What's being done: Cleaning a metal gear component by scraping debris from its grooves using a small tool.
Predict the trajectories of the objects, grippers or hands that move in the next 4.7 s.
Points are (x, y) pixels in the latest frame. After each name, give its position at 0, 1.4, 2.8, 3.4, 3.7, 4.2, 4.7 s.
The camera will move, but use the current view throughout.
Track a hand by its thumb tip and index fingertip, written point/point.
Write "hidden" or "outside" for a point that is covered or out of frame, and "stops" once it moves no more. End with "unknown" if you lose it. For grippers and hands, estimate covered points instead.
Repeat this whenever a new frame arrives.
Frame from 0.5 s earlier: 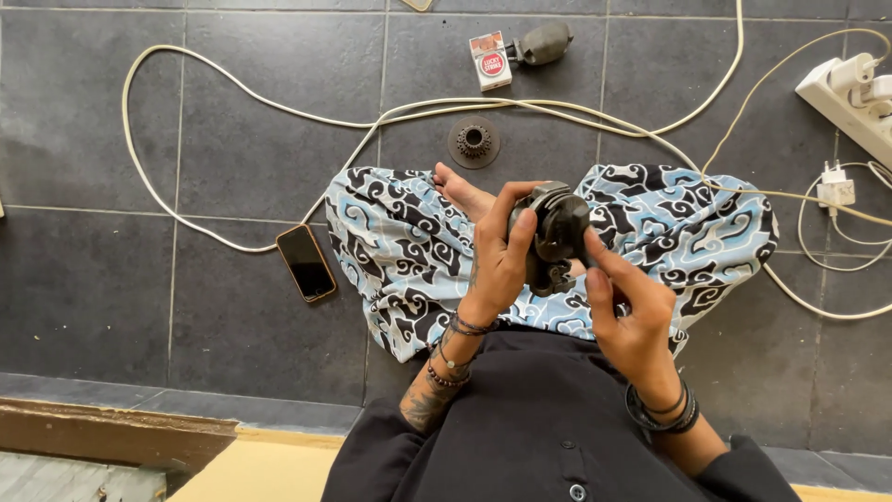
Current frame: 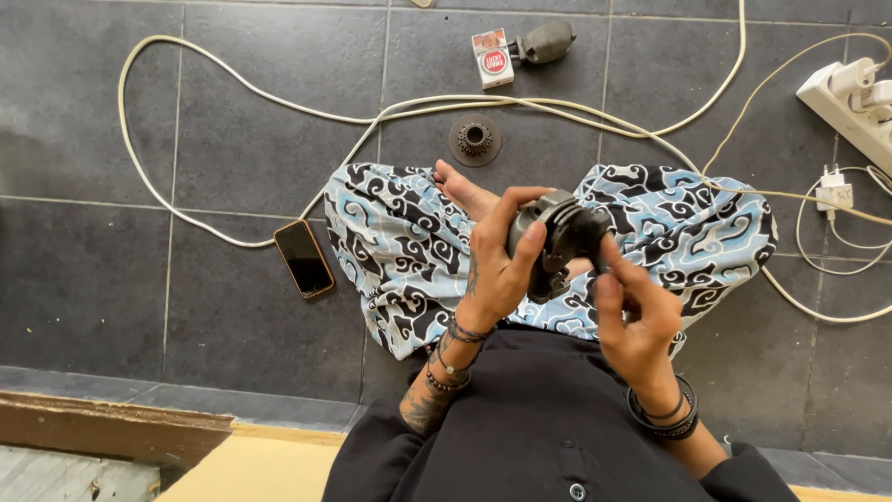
dark metal gear component: (553, 240) (535, 247) (538, 270) (535, 274) (534, 266) stops
small black scraping tool: (599, 254) (557, 273) (590, 279) (584, 296) (595, 287) (603, 286) (603, 285)
left hand: (542, 224)/(556, 194) (499, 216)/(540, 199) (520, 252)/(543, 223) (528, 255)/(550, 230) stops
right hand: (610, 275)/(609, 236) (572, 296)/(556, 274) (582, 279)/(604, 286) (573, 292)/(595, 306) (591, 286)/(607, 302) (599, 281)/(623, 305) (601, 278)/(625, 306)

